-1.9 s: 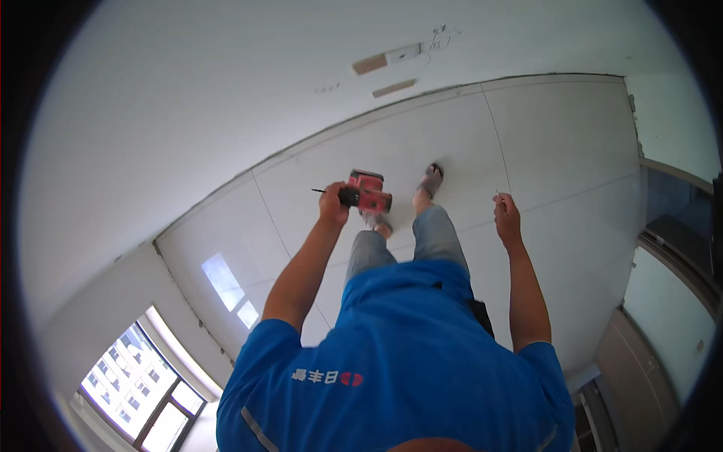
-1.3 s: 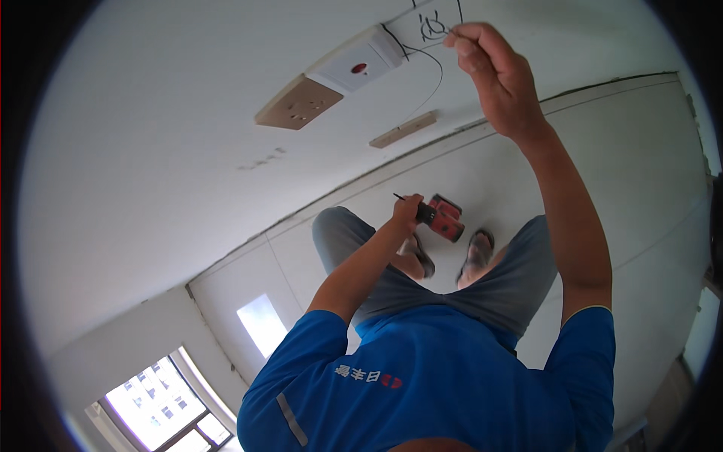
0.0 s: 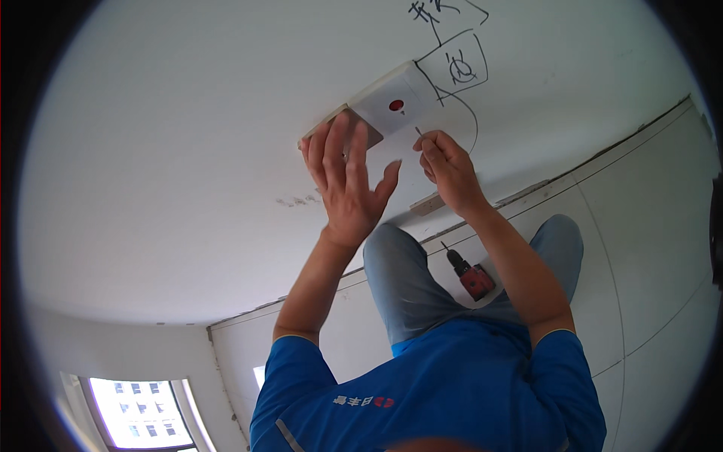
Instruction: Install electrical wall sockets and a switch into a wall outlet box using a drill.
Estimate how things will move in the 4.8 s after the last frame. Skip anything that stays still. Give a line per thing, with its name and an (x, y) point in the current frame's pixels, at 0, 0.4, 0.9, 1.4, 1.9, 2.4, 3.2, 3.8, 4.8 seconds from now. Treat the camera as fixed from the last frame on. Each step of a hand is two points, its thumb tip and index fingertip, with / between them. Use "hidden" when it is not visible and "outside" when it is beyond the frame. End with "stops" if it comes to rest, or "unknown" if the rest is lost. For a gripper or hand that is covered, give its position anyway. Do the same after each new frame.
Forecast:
small thin metal prying tool: (419, 132) (410, 126) (399, 117) (410, 123) hidden hidden hidden hidden hidden
left hand: (391, 158)/(364, 123) (383, 133)/(373, 90) (365, 134)/(352, 93) (378, 135)/(366, 103) (317, 159)/(285, 137) (307, 169)/(279, 149) (310, 187)/(290, 165) (260, 227)/(235, 225) (368, 147)/(343, 118)
right hand: (425, 142)/(415, 152) (420, 133)/(406, 137) (410, 132)/(396, 136) (412, 135)/(402, 142) (592, 250)/(588, 251) (572, 268)/(564, 264) (577, 270)/(567, 265) (577, 271)/(568, 267) (570, 183)/(561, 183)

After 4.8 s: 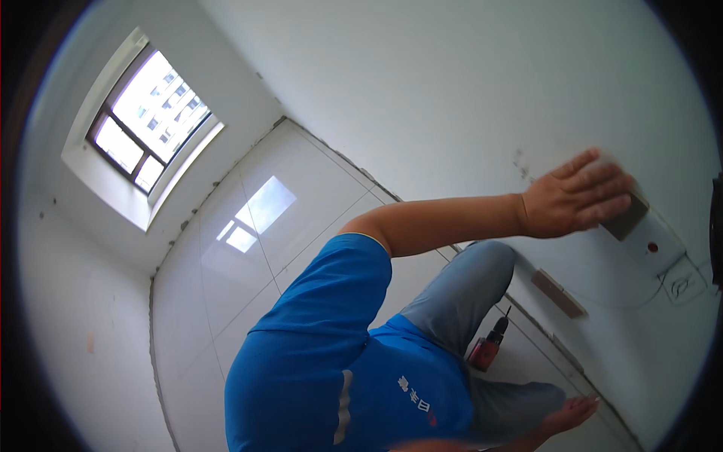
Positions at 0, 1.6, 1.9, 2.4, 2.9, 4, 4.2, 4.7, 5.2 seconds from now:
gold socket faceplate: (625, 215) (625, 215) (625, 215) (615, 211) (556, 250) (479, 268) stops
small thin metal prying tool: hidden (591, 207) (593, 205) (581, 259) (568, 298) (530, 326) (549, 325) hidden hidden
left hand: (600, 226)/(628, 203) (576, 189)/(619, 156) (576, 184)/(621, 158) (579, 193)/(620, 161) (525, 267)/(560, 203) (507, 319)/(512, 311) (526, 300)/(526, 315) (524, 327)/(528, 335) (506, 327)/(512, 330)
right hand: (594, 402)/(591, 393) (589, 223)/(576, 212) (582, 219)/(573, 217) (600, 210)/(582, 218) (561, 304)/(555, 302) (528, 333)/(525, 330) (547, 333)/(545, 331) (517, 335)/(512, 332) (464, 354)/(490, 352)

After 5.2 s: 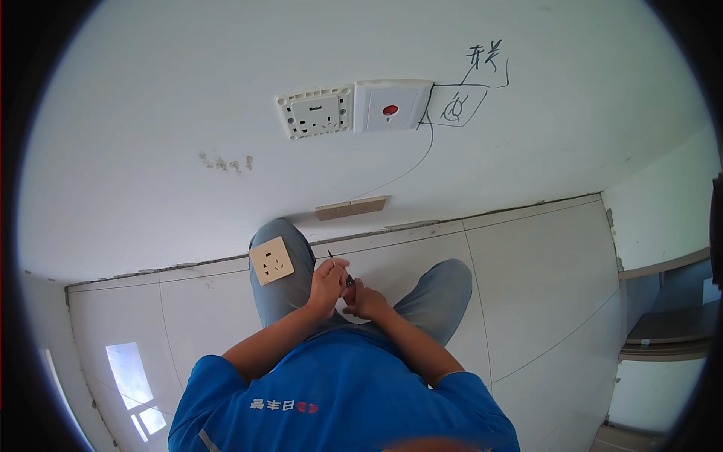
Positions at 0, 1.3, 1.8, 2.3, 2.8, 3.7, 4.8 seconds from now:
red and black cordless drill: (350, 290) (398, 271) (380, 262) (377, 234) (378, 230) (375, 254) (314, 242)
left hand: (341, 267)/(348, 263) (356, 209)/(390, 215) (333, 184)/(371, 173) (339, 141)/(374, 132) (334, 133)/(366, 129) (332, 123)/(358, 122) (287, 136)/(313, 128)
right hand: (343, 311)/(358, 288) (377, 279)/(392, 245) (363, 275)/(361, 257) (363, 251)/(360, 243) (356, 255)/(354, 245) (341, 287)/(350, 252) (302, 281)/(307, 239)

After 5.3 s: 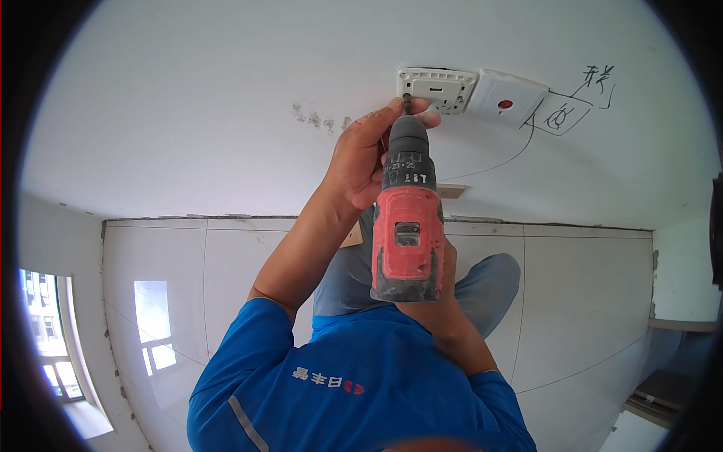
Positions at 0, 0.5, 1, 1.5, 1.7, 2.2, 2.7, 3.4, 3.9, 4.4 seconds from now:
red and black cordless drill: (408, 221) (401, 242) (573, 318) (519, 314) (508, 324) (508, 323) (509, 322) (560, 299) (487, 228) (480, 224)
left hand: (392, 97)/(421, 106) (401, 113)/(391, 101) (405, 110)/(391, 108) (394, 103)/(378, 109) (395, 101)/(378, 107) (400, 111)/(383, 113) (398, 109)/(403, 71) (399, 111)/(413, 79) stops
right hand: (372, 260)/(389, 219) (377, 280)/(399, 243) (551, 307)/(569, 299) (501, 308)/(510, 307) (490, 314)/(497, 309) (479, 320)/(483, 313) (491, 313)/(494, 310) (535, 292)/(541, 280) (458, 243)/(459, 234) (445, 247)/(455, 229)

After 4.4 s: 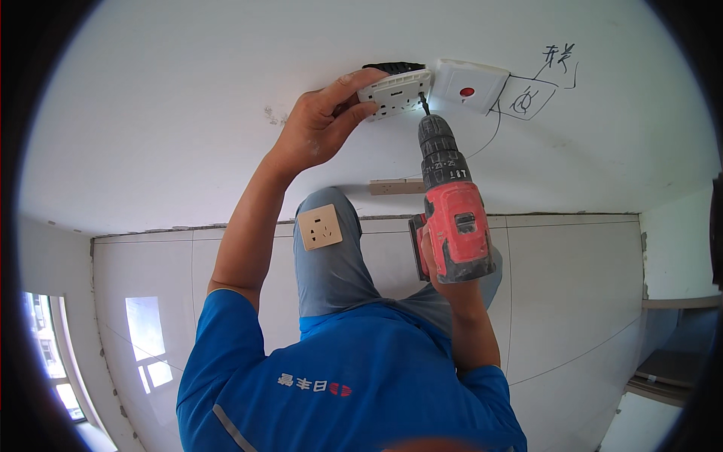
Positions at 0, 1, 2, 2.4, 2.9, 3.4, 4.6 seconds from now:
red and black cordless drill: (453, 212) (442, 219) (438, 221) (435, 223) (536, 289) (510, 305) (501, 301)
white socket module with black back: (396, 93) (396, 95) (389, 96) (387, 97) (388, 107) (383, 98) (396, 105)
left hand: (369, 109)/(382, 76) (368, 112)/(382, 79) (364, 113)/(378, 81) (361, 113)/(373, 81) (364, 133)/(380, 103) (365, 120)/(372, 86) (368, 120)/(379, 86)
right hand: (421, 238)/(428, 218) (400, 243)/(421, 220) (398, 248)/(421, 223) (399, 248)/(417, 221) (509, 286)/(520, 276) (494, 301)/(496, 300) (418, 109)/(427, 98)

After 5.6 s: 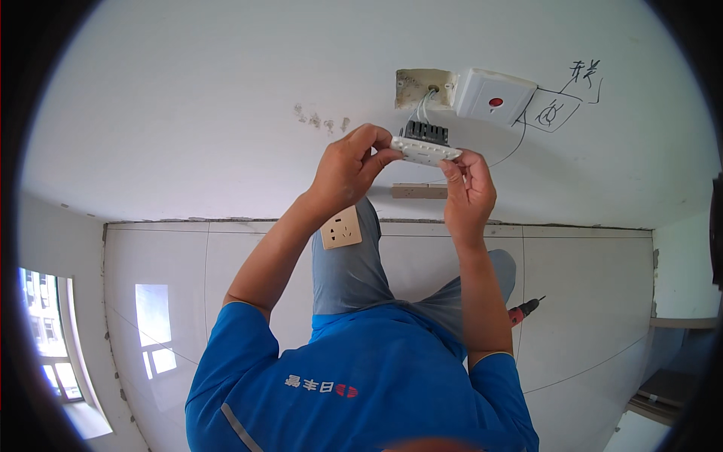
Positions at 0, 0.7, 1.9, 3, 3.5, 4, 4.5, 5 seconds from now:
gold socket faceplate: (340, 228) (340, 228) (404, 159) (409, 144) (407, 145) (390, 141) (407, 146) (382, 138)
white socket module with black back: (426, 146) (417, 138) (413, 137) (413, 127) (412, 125) (397, 123) (409, 122) (385, 121)
left hand: (396, 155)/(383, 148) (375, 151)/(367, 140) (377, 165)/(366, 156) (380, 141)/(378, 124) (385, 137)/(379, 127) (393, 160)/(360, 135) (403, 144)/(382, 137) (361, 133)/(384, 144)
right hand: (441, 161)/(447, 160) (439, 163)/(450, 157) (417, 179)/(433, 172) (423, 153)/(445, 145) (423, 148)/(445, 148) (412, 159)/(430, 158) (428, 158)/(444, 153) (397, 149)/(412, 147)

